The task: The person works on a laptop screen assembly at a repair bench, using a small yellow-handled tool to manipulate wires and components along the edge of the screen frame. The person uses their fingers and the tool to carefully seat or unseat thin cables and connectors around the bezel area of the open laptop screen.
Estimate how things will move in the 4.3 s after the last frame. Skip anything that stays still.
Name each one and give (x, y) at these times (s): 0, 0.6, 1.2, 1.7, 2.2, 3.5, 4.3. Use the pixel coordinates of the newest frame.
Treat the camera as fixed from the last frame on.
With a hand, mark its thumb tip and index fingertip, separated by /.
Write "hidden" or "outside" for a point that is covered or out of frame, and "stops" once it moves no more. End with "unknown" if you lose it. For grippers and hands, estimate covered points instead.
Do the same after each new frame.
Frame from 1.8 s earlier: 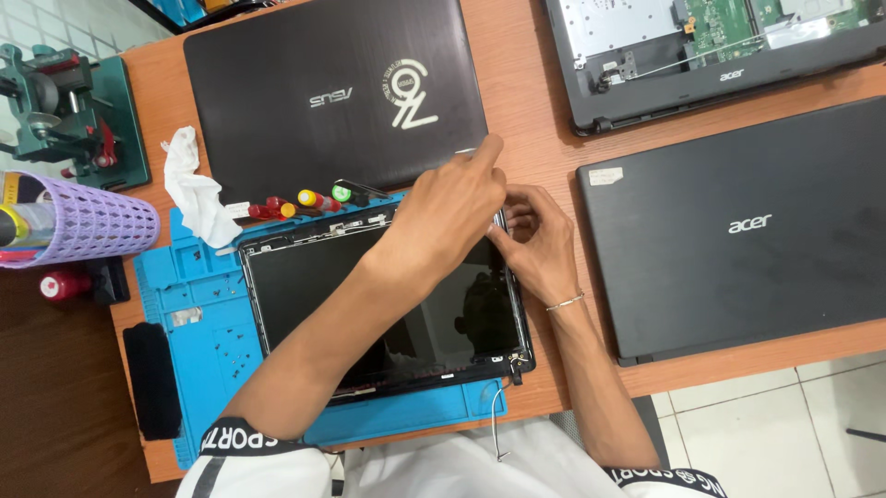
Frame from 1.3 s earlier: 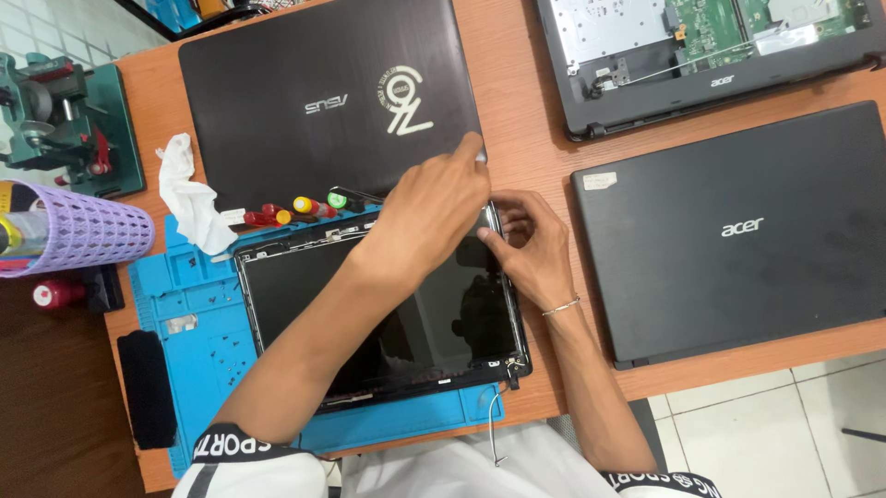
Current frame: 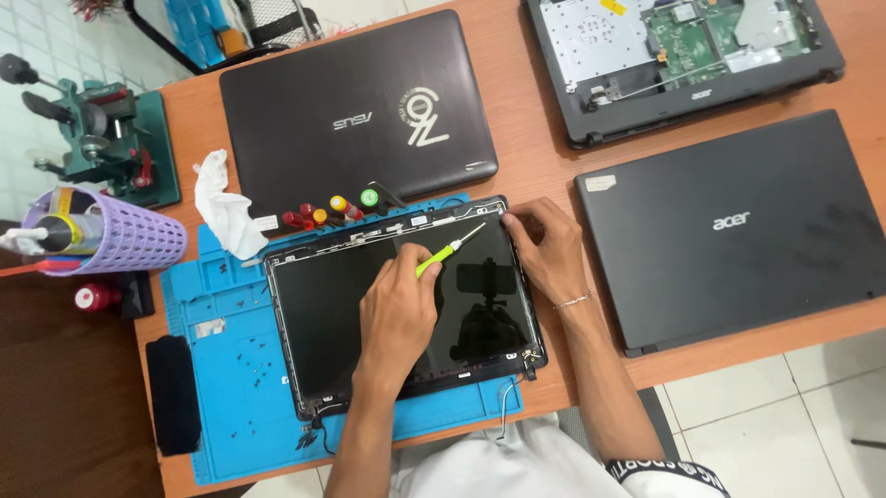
yellow-green screwdriver: (442, 255) (409, 252) hidden hidden hidden (439, 209) (439, 209)
thin metal hinge bracket: (664, 82) (664, 82) (664, 82) (664, 82) (664, 82) (664, 82) (677, 103)
left hand: (433, 264)/(425, 264) (424, 246)/(413, 237) (422, 196)/(433, 188) (426, 194)/(429, 190) (477, 203)/(472, 188) (576, 154)/(580, 150) (600, 121)/(609, 103)
right hand: (506, 216)/(510, 211) (514, 210)/(518, 204) (512, 212)/(516, 208) (516, 211)/(519, 203) (529, 204)/(533, 193) (713, 165)/(720, 147) (775, 79)/(780, 64)

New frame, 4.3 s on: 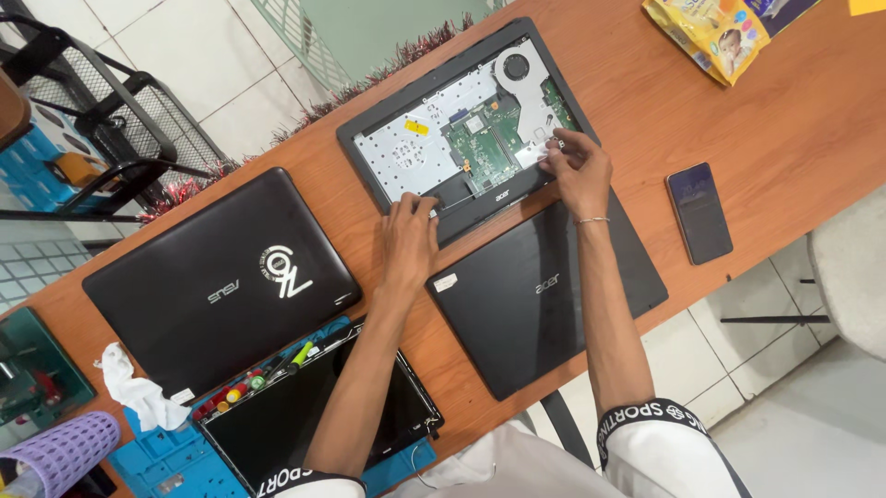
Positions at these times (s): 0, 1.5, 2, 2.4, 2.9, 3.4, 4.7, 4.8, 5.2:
thin metal hinge bracket: (487, 188) (456, 308) (422, 400) (424, 415) (437, 386) (431, 383) stops
left hand: (434, 220)/(436, 204) (407, 391)/(399, 365) (402, 491)/(388, 483) outside (445, 474)/(450, 467) (458, 462)/(456, 462) (466, 451)/(464, 451) stops
right hand: (553, 149)/(555, 133) (505, 235)/(513, 219) (442, 332)/(443, 303) (423, 352)/(420, 319) (425, 330)/(419, 303) (414, 336)/(409, 312) (413, 334)/(407, 317) stops

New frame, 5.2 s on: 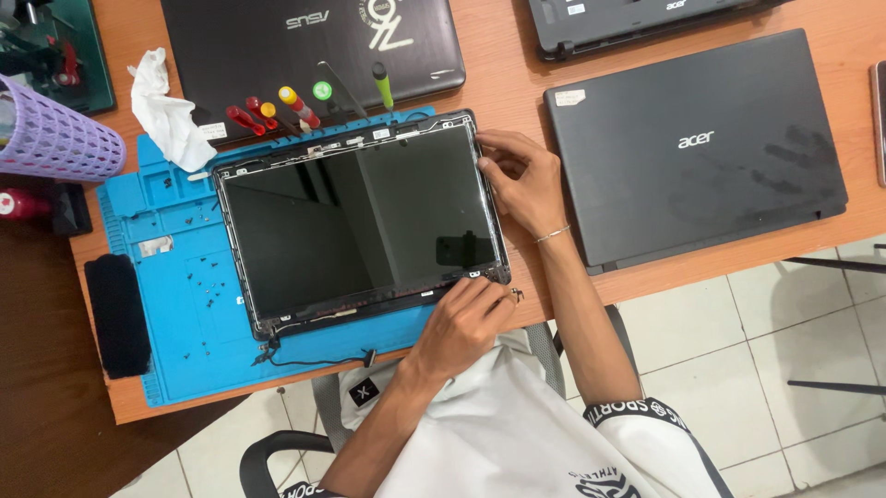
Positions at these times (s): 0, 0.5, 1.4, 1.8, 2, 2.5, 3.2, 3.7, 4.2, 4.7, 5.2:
left hand: (506, 306)/(504, 306) (505, 302)/(506, 298) (499, 302)/(505, 292) (498, 309)/(504, 297) (498, 310)/(505, 295) (491, 304)/(501, 295) (501, 298)/(497, 286) (502, 296)/(496, 286) (502, 303)/(499, 290) (474, 299)/(473, 287) (370, 276)/(369, 265)
right hand: (481, 162)/(479, 134) (481, 158)/(481, 132) (478, 148)/(479, 130) (478, 137)/(481, 131) (479, 134)/(479, 127) (474, 131)/(476, 124) (474, 128)/(477, 120) (474, 132)/(477, 122) (476, 125)/(482, 128) (473, 121)/(481, 129) (494, 169)/(499, 159)

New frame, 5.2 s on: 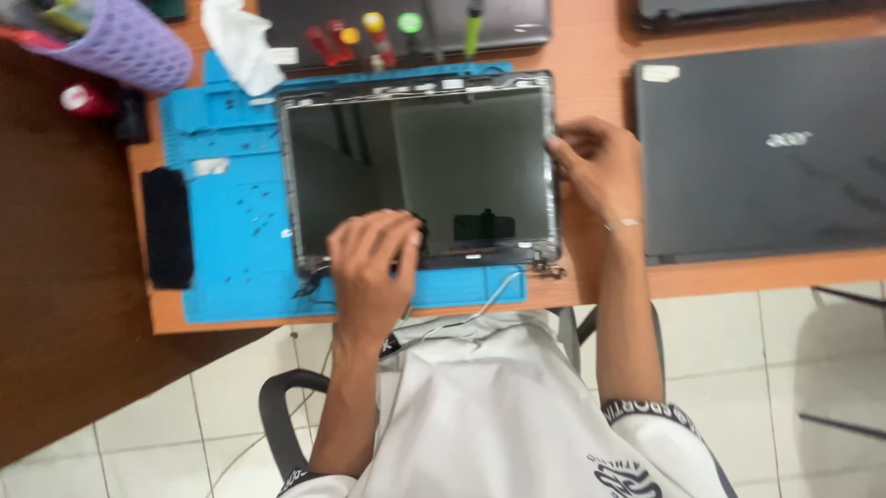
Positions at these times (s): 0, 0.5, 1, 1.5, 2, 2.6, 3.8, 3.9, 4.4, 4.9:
yellow-green screwdriver: (473, 33) (473, 33) (473, 33) (473, 33) (473, 33) hidden (177, 175) (142, 205) (134, 258) (146, 254)
left hand: (412, 236)/(413, 224) (298, 227)/(289, 207) (288, 221)/(280, 203) (298, 202)/(297, 197) (442, 71)/(455, 41) (454, 27)/(457, 19) (174, 179)/(150, 164) (137, 209)/(113, 196) (129, 256)/(108, 249) (140, 257)/(124, 250)
right hand: (552, 144)/(558, 134) (557, 182)/(564, 157) (550, 180)/(559, 153) (543, 172)/(553, 147) (514, 101)/(527, 57) (480, 92)/(481, 58) (372, 182)/(362, 138) (344, 194)/(333, 155) (271, 227)/(260, 210) (267, 233)/(264, 222)

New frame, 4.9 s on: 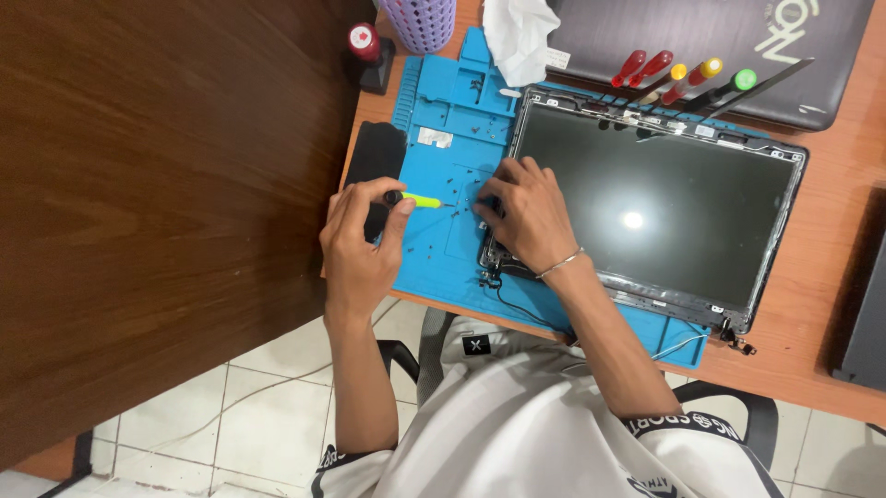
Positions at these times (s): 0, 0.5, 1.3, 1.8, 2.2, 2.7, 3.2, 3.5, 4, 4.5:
yellow-green screwdriver: (418, 201) (416, 202) (540, 218) (642, 205) (692, 184) (703, 185) (776, 179) (846, 162) outside outside
left hand: (413, 201)/(399, 188) (408, 205)/(392, 192) (529, 213)/(508, 195) (643, 188)/(635, 172) (705, 165)/(692, 149) (717, 167)/(703, 149) (802, 167)/(809, 141) outside outside outside
right hand: (482, 212)/(484, 200) (477, 213)/(481, 202) (601, 237)/(601, 232) (677, 238)/(677, 235) (725, 214)/(710, 205) (725, 227)/(737, 212) (750, 220)/(761, 209) (815, 210)/(841, 177) (818, 171)/(813, 163) (809, 173)/(813, 158)

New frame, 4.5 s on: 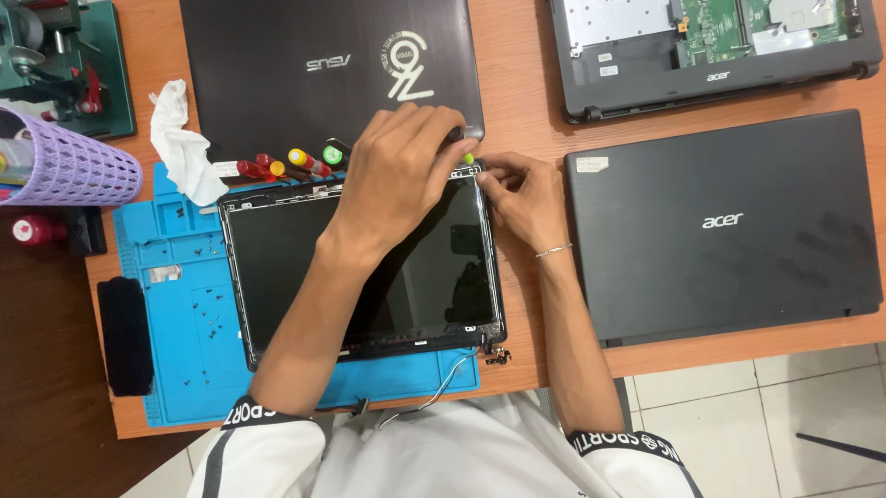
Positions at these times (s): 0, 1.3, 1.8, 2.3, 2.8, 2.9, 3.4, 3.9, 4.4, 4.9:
left hand: (471, 141)/(458, 133) (470, 159)/(472, 141) (476, 157)/(475, 146) (464, 174)/(475, 146) (476, 154)/(470, 152) (487, 158)/(487, 149) (494, 156)/(491, 146) (479, 154)/(474, 143) (481, 158)/(480, 150) (470, 164)/(472, 150)
right hand: (481, 177)/(484, 161) (488, 177)/(492, 166) (489, 179)/(494, 177) (489, 181)/(493, 176) (489, 176)/(493, 166) (491, 177)/(493, 171) (492, 177)/(500, 172) (494, 183)/(490, 174) (491, 178)/(492, 179) (488, 179)/(492, 171)

